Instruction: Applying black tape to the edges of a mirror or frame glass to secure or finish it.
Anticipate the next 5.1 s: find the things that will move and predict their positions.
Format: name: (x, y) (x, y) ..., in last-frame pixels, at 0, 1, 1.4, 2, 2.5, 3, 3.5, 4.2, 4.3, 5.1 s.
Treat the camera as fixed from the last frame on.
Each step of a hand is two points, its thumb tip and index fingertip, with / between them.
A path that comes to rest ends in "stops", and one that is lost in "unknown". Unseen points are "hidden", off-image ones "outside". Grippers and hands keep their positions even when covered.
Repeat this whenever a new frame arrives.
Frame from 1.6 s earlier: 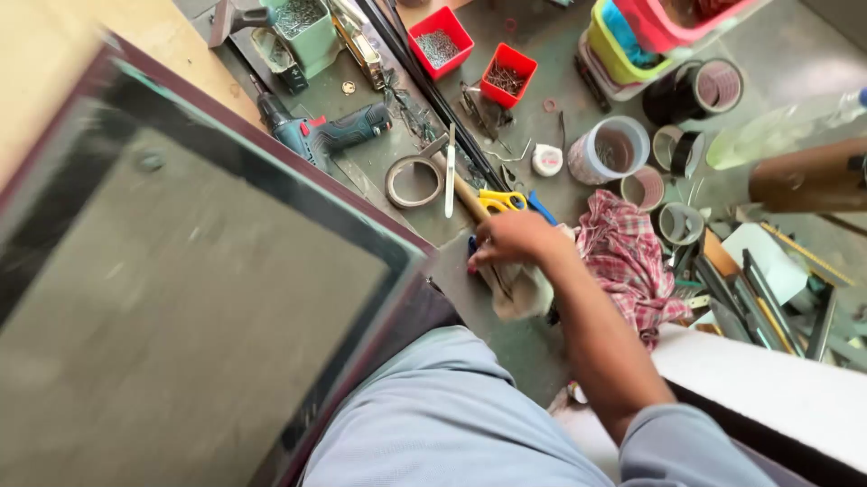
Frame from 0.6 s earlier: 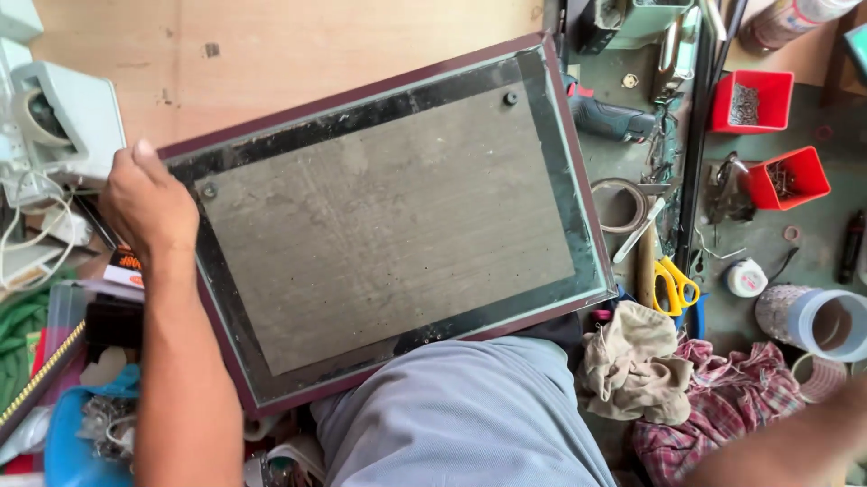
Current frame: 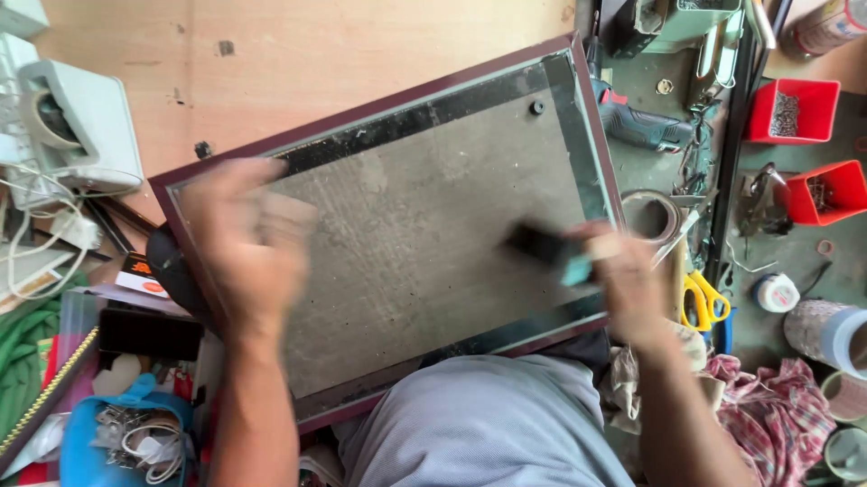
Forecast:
maroon-edged picture frame: (400, 233) (362, 225) (359, 231) (354, 232) (361, 228) (375, 224) (378, 226) (365, 230) (368, 231) (377, 240)
black tape roll: (553, 253) (406, 259) (403, 263) (396, 265) (407, 263) (426, 268) (445, 248) (428, 261) (430, 262) (443, 273)
strip of old black tape: (585, 169) (569, 166) (567, 168) (563, 170) (565, 177) (578, 192) (588, 222) (584, 219) (586, 225) (599, 239)
left hand: (277, 217)/(264, 176) (436, 268)/(437, 233) (432, 269)/(436, 234) (434, 267)/(434, 236) (432, 263)/(435, 232) (443, 266)/(448, 236) (435, 244)/(447, 212) (432, 247)/(439, 220) (434, 251)/(438, 221) (441, 256)/(442, 231)
right hand: (607, 249)/(575, 238) (553, 55)/(564, 52) (561, 63)/(567, 60) (546, 67)/(548, 58) (564, 76)/(567, 75) (628, 104)/(624, 111) (815, 226)/(803, 217) (614, 195)/(622, 198) (627, 201)/(636, 205) (574, 191)/(614, 188)

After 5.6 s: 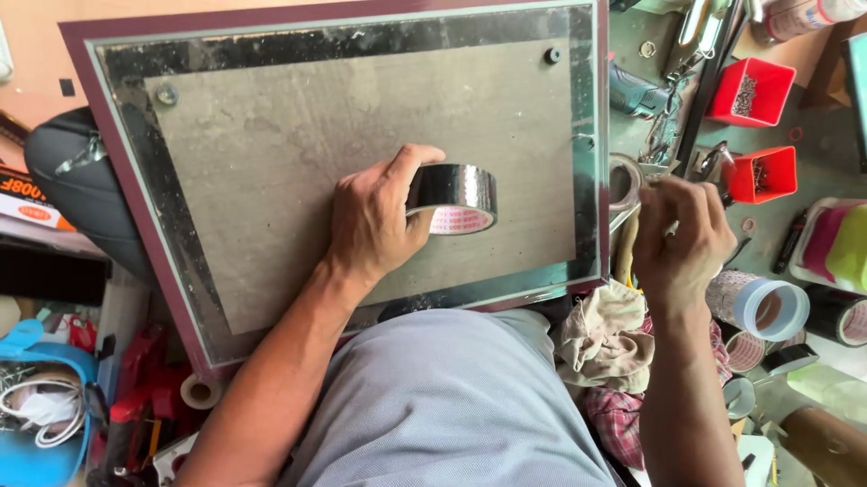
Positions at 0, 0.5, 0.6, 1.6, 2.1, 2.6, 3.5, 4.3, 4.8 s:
maroon-edged picture frame: (359, 176) (360, 169) (359, 171) (365, 170) (363, 166) (370, 163) (399, 164) stops
black tape roll: (451, 199) (456, 200) (458, 202) (454, 200) (445, 192) (437, 195) (524, 241) stops
strip of old black tape: (587, 200) (589, 192) (589, 194) (593, 219) (663, 244) (585, 213) (405, 141) (438, 114) (473, 162)
left hand: (443, 190)/(434, 155) (441, 187)/(434, 154) (441, 189)/(432, 156) (446, 191)/(428, 157) (433, 177)/(426, 151) (441, 194)/(443, 151) (371, 97)/(446, 92) (398, 113)/(420, 112) (454, 109)/(487, 120)
right hand: (646, 184)/(656, 189) (591, 133)/(601, 131) (598, 142)/(606, 142) (638, 180)/(640, 183) (756, 235)/(759, 235) unknown

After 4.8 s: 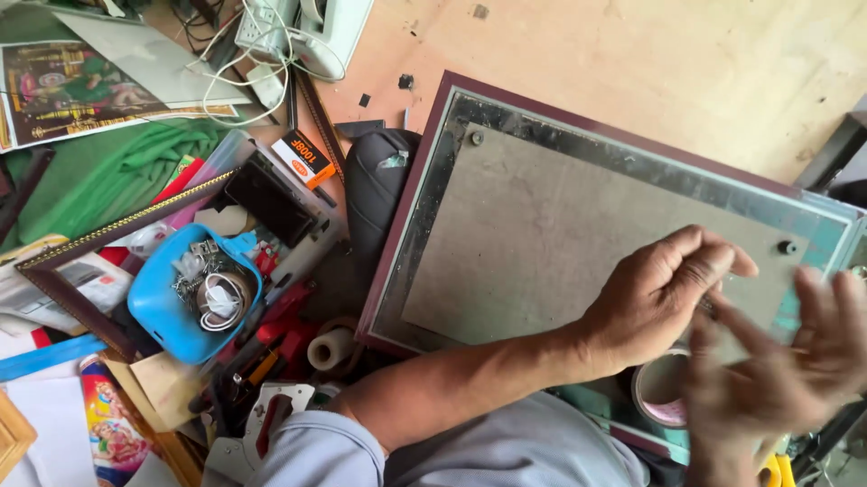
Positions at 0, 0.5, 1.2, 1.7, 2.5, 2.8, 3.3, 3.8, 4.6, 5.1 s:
black tape roll: (667, 390) (667, 390) (667, 390) (667, 390) (689, 378) (698, 346) (672, 375) (676, 395) (681, 408) outside
strip of old black tape: (707, 300) (753, 375) (791, 336) (814, 312) hidden hidden hidden hidden hidden hidden
left hand: (724, 257)/(740, 277) (772, 337)/(822, 291) (726, 303)/(773, 340) (570, 220)/(591, 205) (714, 418)/(700, 374) (712, 450)/(726, 420) (698, 436)/(704, 388) (656, 413)/(687, 391) (680, 447)/(676, 417) (652, 399)/(697, 365)
right hand: (697, 320)/(702, 309) (777, 387)/(822, 288) (777, 348)/(816, 271) (771, 346)/(755, 327) (762, 400)/(790, 381) (745, 379)/(745, 340) (741, 338)/(696, 336) (761, 331)/(710, 334) (742, 366)/(698, 358) outside

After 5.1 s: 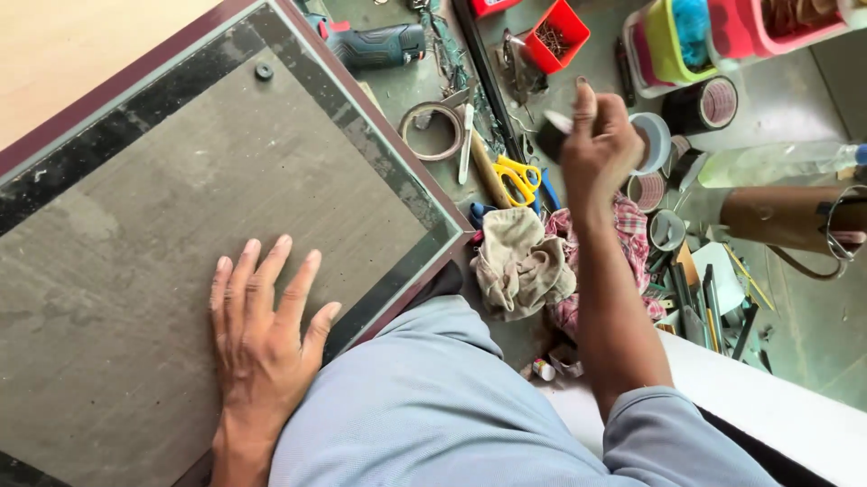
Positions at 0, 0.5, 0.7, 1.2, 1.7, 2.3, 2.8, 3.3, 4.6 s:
maroon-edged picture frame: (156, 271) (156, 271) (156, 271) (156, 271) (156, 271) (175, 290) (164, 300) (140, 300) (69, 341)
black tape roll: (558, 138) (568, 197) stops
black tape roll: (684, 164) (684, 164) (684, 164) (684, 164) (697, 150) (731, 103) (218, 5) (243, 32) hidden
left hand: (330, 307)/(309, 255) (331, 305)/(314, 264) (331, 304)/(314, 264) (329, 304)/(311, 268) (330, 301)/(315, 264) (313, 288)/(303, 251) (298, 292)/(283, 261) (297, 297)/(277, 268) (194, 307)/(192, 292)
right hand: (579, 96)/(575, 109) (670, 125)/(662, 131) (739, 137)/(735, 148) (682, 208)/(691, 212) (655, 170)/(674, 173) (754, 121)/(742, 135) outside (311, 6)/(329, 4) (91, 289)/(104, 187)

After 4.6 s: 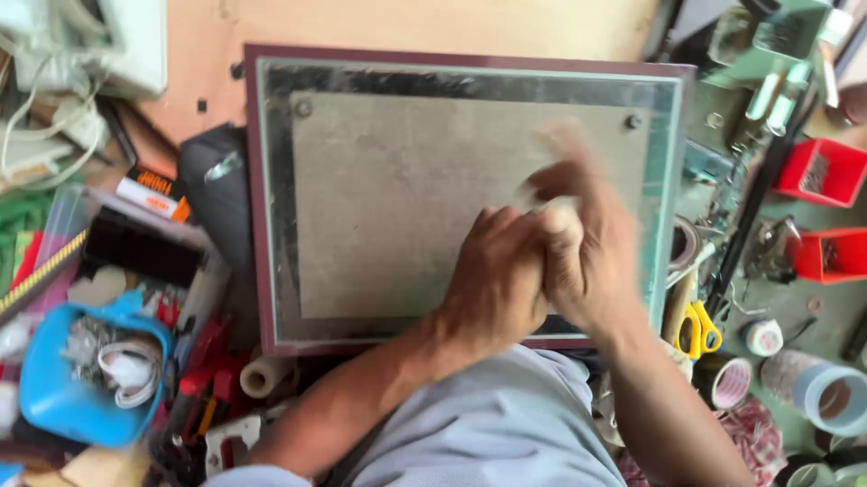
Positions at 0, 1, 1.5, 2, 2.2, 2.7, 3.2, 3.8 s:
black tape roll: hidden (529, 290) (533, 291) (539, 289) (493, 247) (488, 231) (493, 227) (425, 226)
left hand: (562, 252)/(562, 241) (529, 278)/(542, 268) (518, 279)/(552, 271) (498, 295)/(530, 273) (512, 286)/(521, 254) (512, 275)/(525, 254) (504, 272)/(522, 254) (469, 243)/(463, 227)
right hand: (555, 200)/(574, 141) (604, 196)/(556, 219) (601, 191)/(564, 220) (592, 196)/(572, 206) (573, 230)/(585, 222) (552, 252)/(554, 231) (553, 293)/(552, 285) (539, 282)/(556, 250)

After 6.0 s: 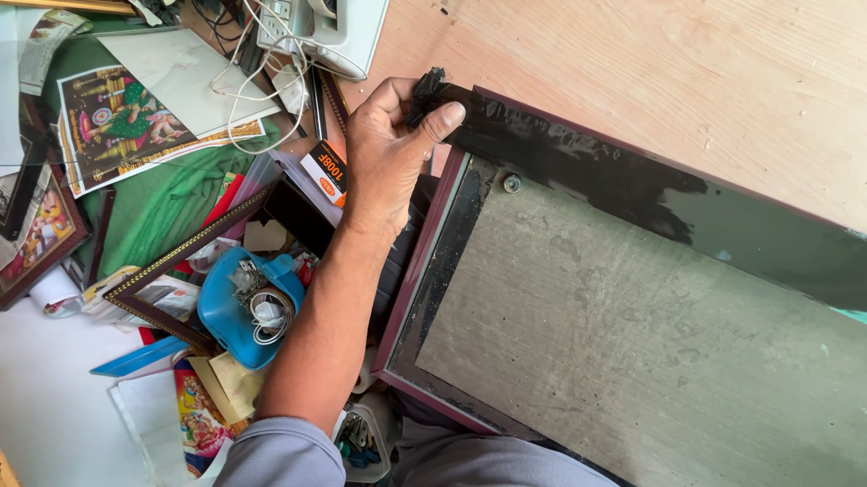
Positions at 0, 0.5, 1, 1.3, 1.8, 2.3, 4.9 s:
left hand: (460, 111)/(443, 98) (468, 108)/(454, 98) (470, 115)/(449, 90) (462, 113)/(453, 102) (487, 110)/(479, 89) (482, 100)/(472, 93) (457, 99)/(504, 106)

